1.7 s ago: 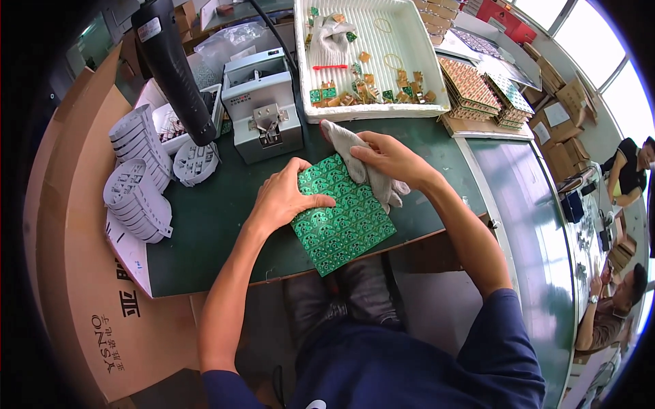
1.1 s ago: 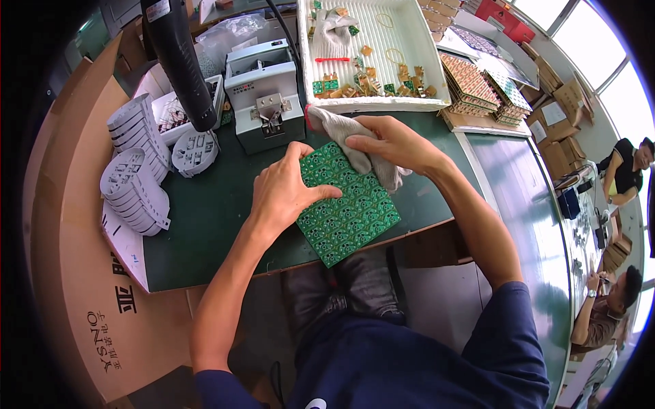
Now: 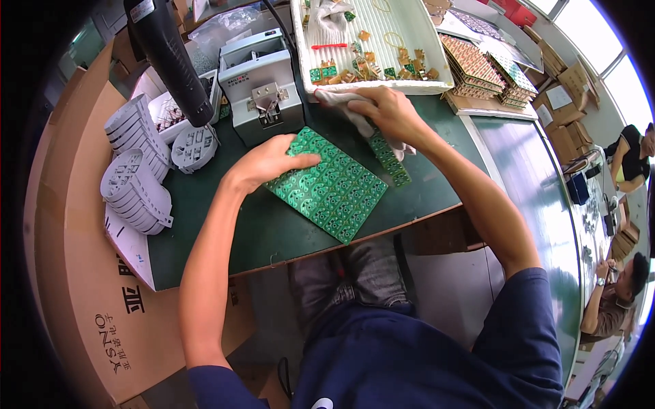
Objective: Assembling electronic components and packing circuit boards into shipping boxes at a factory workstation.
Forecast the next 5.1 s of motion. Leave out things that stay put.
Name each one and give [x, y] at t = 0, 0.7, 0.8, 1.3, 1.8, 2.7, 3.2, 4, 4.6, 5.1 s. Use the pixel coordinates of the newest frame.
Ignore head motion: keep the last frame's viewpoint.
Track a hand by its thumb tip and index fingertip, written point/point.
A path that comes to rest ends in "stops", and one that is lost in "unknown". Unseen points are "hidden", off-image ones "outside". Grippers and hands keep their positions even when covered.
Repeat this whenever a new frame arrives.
green circuit board panel: [327, 186] [352, 175] [355, 179] [353, 180] [356, 177] [365, 163] [352, 152] [356, 166] [366, 155] [361, 154]
grey work glove with red cuff: [358, 116] [366, 120] [364, 125] [359, 130] [359, 130] [373, 118] [375, 93] [362, 132] [369, 104] [385, 72]
green and tan circuit board strip: [389, 158] [401, 167] stops
left hand: [320, 158]/[314, 159] [347, 148]/[345, 142] [349, 144]/[347, 138] [346, 145]/[339, 132] [343, 139]/[327, 125] [351, 143]/[356, 136] [342, 133]/[337, 132] [349, 130]/[341, 129] [346, 128]/[353, 122] [349, 130]/[351, 124]
right hand: [353, 104]/[353, 95] [351, 95]/[353, 105] [347, 106]/[349, 114] [338, 123]/[346, 121] [332, 121]/[342, 113] [345, 98]/[340, 92] [369, 69]/[363, 71] [335, 112]/[343, 100] [348, 85]/[348, 77] [370, 58]/[374, 56]

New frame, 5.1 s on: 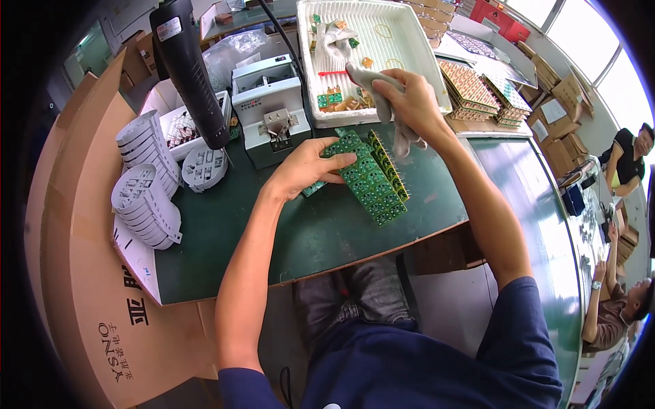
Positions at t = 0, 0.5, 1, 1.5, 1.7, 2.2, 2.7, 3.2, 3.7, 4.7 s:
grey work glove with red cuff: [387, 100] [363, 116] [368, 138] [360, 149] [347, 134] [341, 129] [341, 127] [362, 129] [401, 97] [358, 40]
green and tan circuit board strip: hidden hidden hidden hidden hidden hidden hidden [358, 182] [358, 202] [365, 187]
green and tan circuit board strip: hidden hidden hidden hidden hidden hidden hidden [376, 171] [358, 160] [379, 168]
left hand: [354, 156]/[356, 150] [349, 155]/[350, 159] [350, 155]/[350, 162] [350, 158]/[352, 158] [350, 157]/[351, 149] [348, 153]/[344, 140] [346, 150]/[343, 141] [355, 147]/[336, 147] [350, 140]/[335, 160] [341, 214]/[330, 198]
right hand: [373, 86]/[376, 84] [358, 104]/[351, 111] [355, 112]/[350, 119] [344, 142]/[343, 138] [340, 144]/[344, 134] [338, 138]/[350, 128] [337, 131]/[351, 123] [347, 113]/[351, 111] [408, 64]/[397, 71] [365, 211]/[370, 168]

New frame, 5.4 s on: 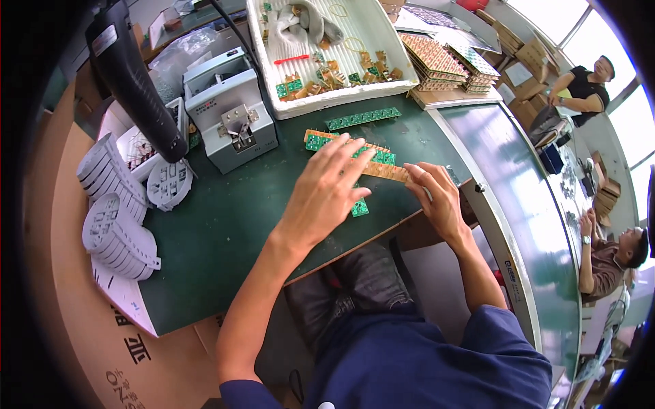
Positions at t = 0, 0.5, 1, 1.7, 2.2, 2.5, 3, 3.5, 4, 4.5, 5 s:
green and tan circuit board strip: [381, 171] [355, 169] [300, 170] [288, 174] [284, 178] [282, 173] [279, 184] [285, 169] [283, 178] [277, 184] [277, 182]
left hand: [363, 188]/[371, 150] [347, 183]/[329, 171] [309, 175]/[297, 184] [303, 168]/[297, 185] [299, 175]/[292, 179] [304, 178]/[292, 184] [300, 178]/[295, 178] [298, 177]/[292, 184] [299, 181]/[296, 188] [299, 180]/[295, 169] [291, 178]/[285, 168]
right hand: [410, 185]/[410, 162] [367, 154]/[356, 140] [302, 150]/[297, 138] [282, 150]/[281, 136] [278, 167]/[268, 159] [278, 164]/[273, 155] [274, 172]/[265, 162] [283, 152]/[280, 140] [274, 176]/[268, 161] [275, 174]/[266, 160] [279, 171]/[268, 160]

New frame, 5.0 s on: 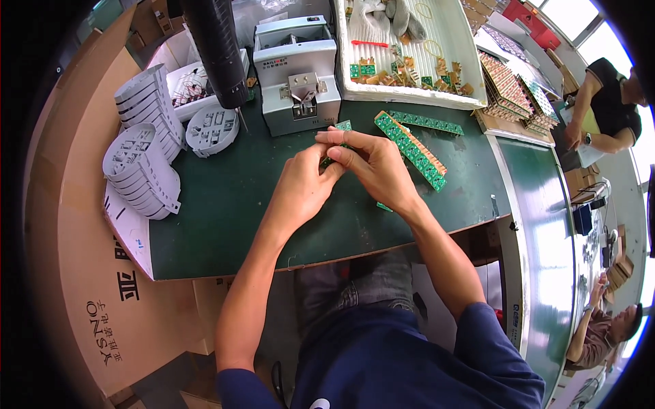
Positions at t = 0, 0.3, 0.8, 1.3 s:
green and tan circuit board strip: [326, 161] [335, 155] [336, 149] [342, 152]
left hand: [343, 161]/[338, 149] [344, 158]/[340, 150] [352, 156]/[342, 130] [351, 149]/[345, 122]
right hand: [333, 150]/[324, 135] [336, 145]/[327, 135] [351, 127]/[351, 110] [425, 177]/[433, 149]

